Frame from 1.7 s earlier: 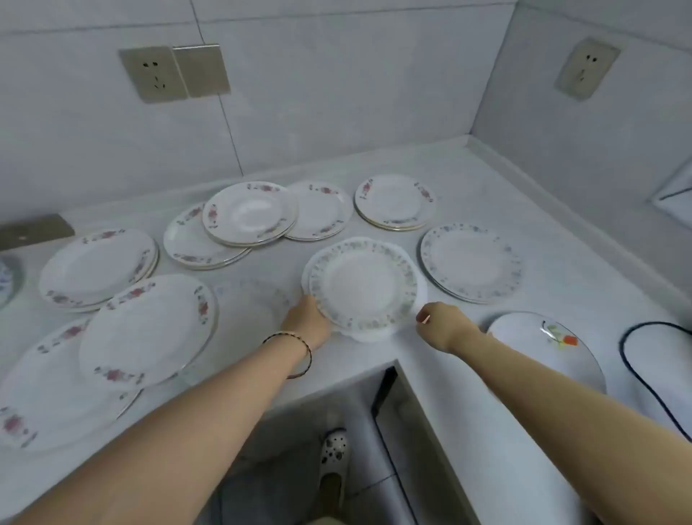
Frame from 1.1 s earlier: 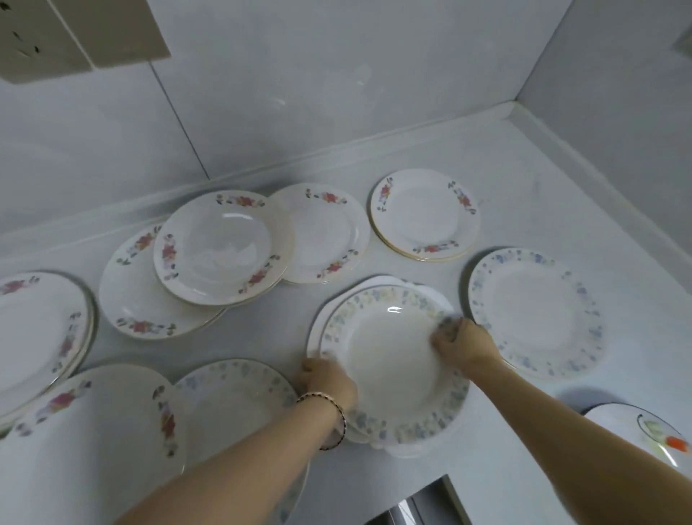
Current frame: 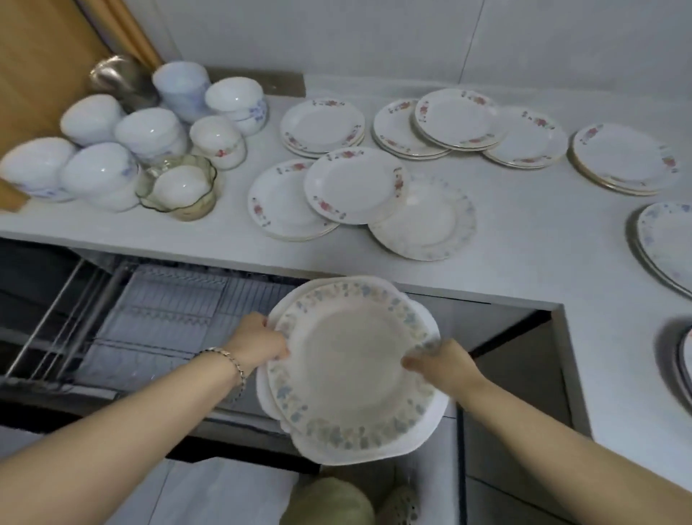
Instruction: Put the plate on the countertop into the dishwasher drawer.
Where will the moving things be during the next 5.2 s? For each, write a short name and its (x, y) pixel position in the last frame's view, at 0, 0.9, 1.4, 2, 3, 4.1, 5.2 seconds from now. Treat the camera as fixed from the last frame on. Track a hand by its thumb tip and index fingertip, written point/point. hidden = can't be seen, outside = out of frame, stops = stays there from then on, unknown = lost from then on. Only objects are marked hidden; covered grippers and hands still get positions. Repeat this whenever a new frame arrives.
pastel floral plate stack with scalloped platter: (351, 366) (271, 331) (278, 331) (276, 323) stops
large pink floral plate: (356, 185) (356, 185) (356, 185) (356, 185) (332, 185) (267, 333) (242, 287)
left hand: (284, 355)/(288, 335) (235, 314)/(239, 303) (244, 321)/(244, 312) (251, 310)/(259, 313) (285, 211)/(278, 192) (230, 330)/(237, 325) (252, 204)/(244, 202)
right hand: (406, 365)/(419, 370) (296, 343)/(304, 341) (299, 343)/(314, 340) (277, 329)/(285, 333) (382, 202)/(380, 195) (295, 352)/(310, 350) (321, 205)/(336, 195)

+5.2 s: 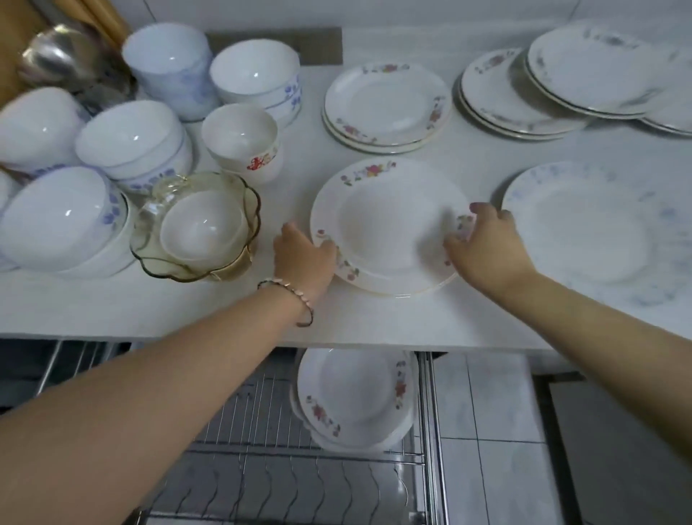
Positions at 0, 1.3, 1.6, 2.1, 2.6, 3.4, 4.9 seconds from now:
large pink floral plate stack: (394, 226) (327, 454) (349, 404) (355, 388) (352, 386) (426, 392) (426, 392)
blue floral plate stack: (600, 233) (600, 233) (600, 233) (600, 233) (600, 233) (554, 243) (352, 427)
left hand: (329, 241)/(308, 235) (260, 485)/(269, 456) (295, 414)/(296, 401) (307, 398)/(309, 385) (306, 413)/(309, 398) (520, 248)/(523, 244) (279, 422)/(287, 421)
right hand: (454, 234)/(465, 211) (391, 458)/(392, 464) (409, 412)/(394, 430) (405, 416)/(409, 412) (389, 427)/(383, 434) (687, 217)/outside (398, 442)/(404, 442)

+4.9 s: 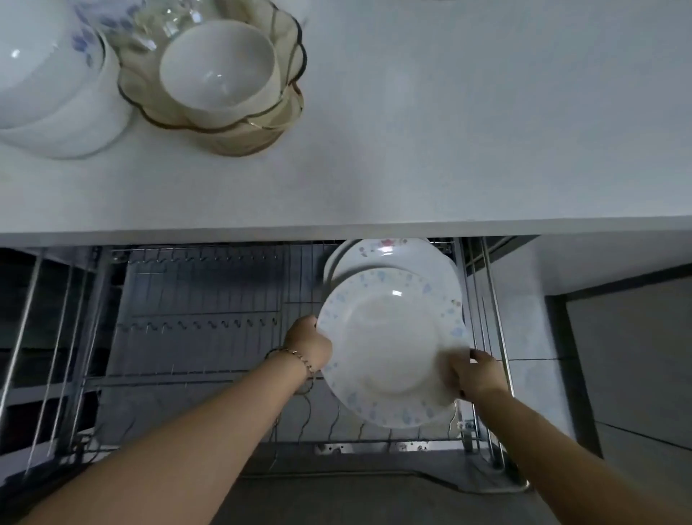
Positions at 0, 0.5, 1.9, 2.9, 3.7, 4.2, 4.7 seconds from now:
blue floral plate stack: (393, 346) (394, 302) (558, 307) stops
small pink floral plate stack: outside outside outside outside outside (621, 381) (389, 337)
left hand: (321, 340)/(330, 339) (331, 307)/(335, 288) outside outside outside (539, 451)/(558, 430) (321, 342)/(326, 353)
right hand: (452, 353)/(453, 355) (450, 329)/(444, 334) outside outside outside outside (451, 344)/(453, 335)

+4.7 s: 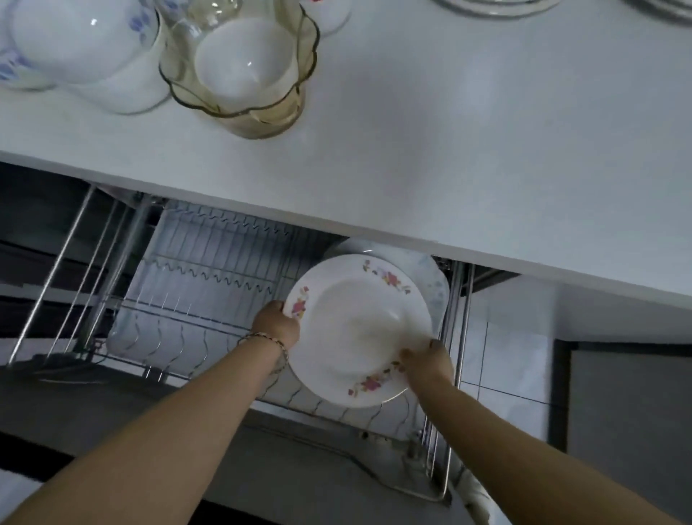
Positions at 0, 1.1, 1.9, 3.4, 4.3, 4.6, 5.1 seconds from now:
small pink floral plate stack: (358, 330) (380, 304) (407, 287) (407, 287) (407, 287) (407, 287) hidden
small pink floral plate stack: (500, 5) (500, 5) (500, 5) outside (400, 426) (367, 358) (375, 307)
left hand: (295, 317)/(298, 328) (324, 323)/(316, 306) outside (496, 37)/(473, 33) (321, 501)/(316, 493) (313, 387)/(299, 366) (319, 311)/(310, 297)
right hand: (410, 351)/(417, 345) (412, 350)/(432, 323) outside (666, 0)/(656, 4) (485, 471)/(489, 440) (412, 404)/(424, 393) (417, 352)/(430, 341)

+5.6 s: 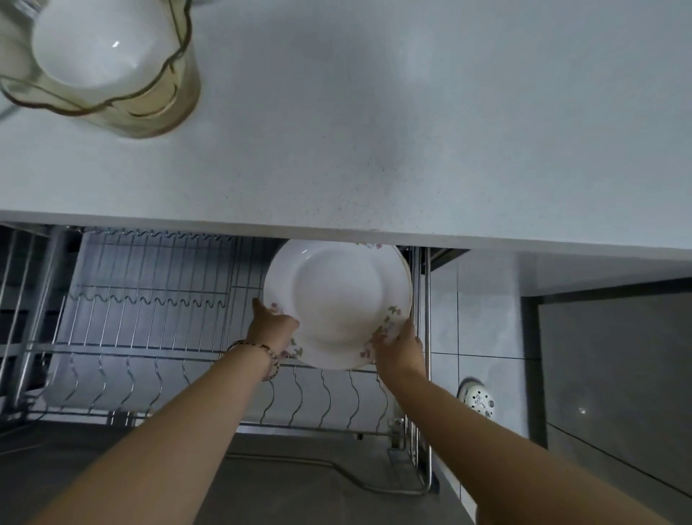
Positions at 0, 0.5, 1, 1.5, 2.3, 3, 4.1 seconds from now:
small pink floral plate stack: (337, 301) (363, 281) (363, 281) (363, 281) (363, 281) (363, 281) hidden
black-rimmed plates with orange flowers: hidden outside outside outside outside (325, 321) (344, 288)
left hand: (290, 326)/(266, 300) (572, 271)/(614, 272) outside outside (651, 278)/(686, 329) (243, 308)/(259, 326) (288, 310)/(267, 300)
right hand: (385, 338)/(400, 319) (641, 370)/(600, 349) outside outside outside (387, 304)/(385, 306) (395, 355)/(396, 353)

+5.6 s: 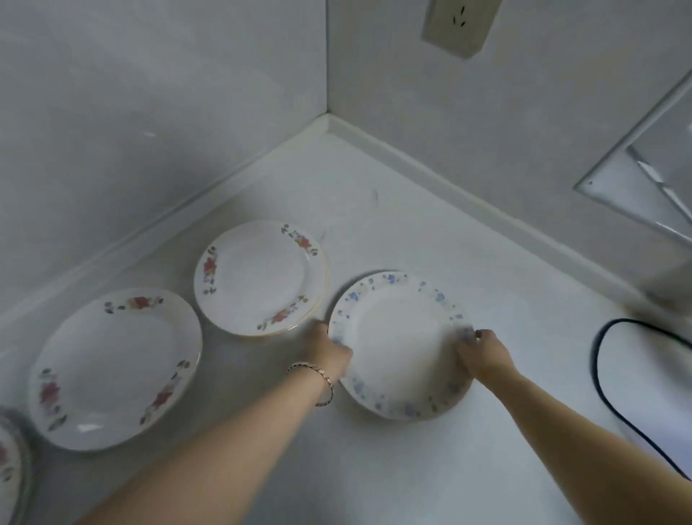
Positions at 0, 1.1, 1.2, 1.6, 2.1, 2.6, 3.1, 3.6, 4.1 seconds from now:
blue floral plate stack: (402, 344) outside outside hidden hidden outside outside outside outside
left hand: (346, 353)/(342, 343) outside outside unknown
right hand: (461, 335)/(474, 344) outside outside unknown

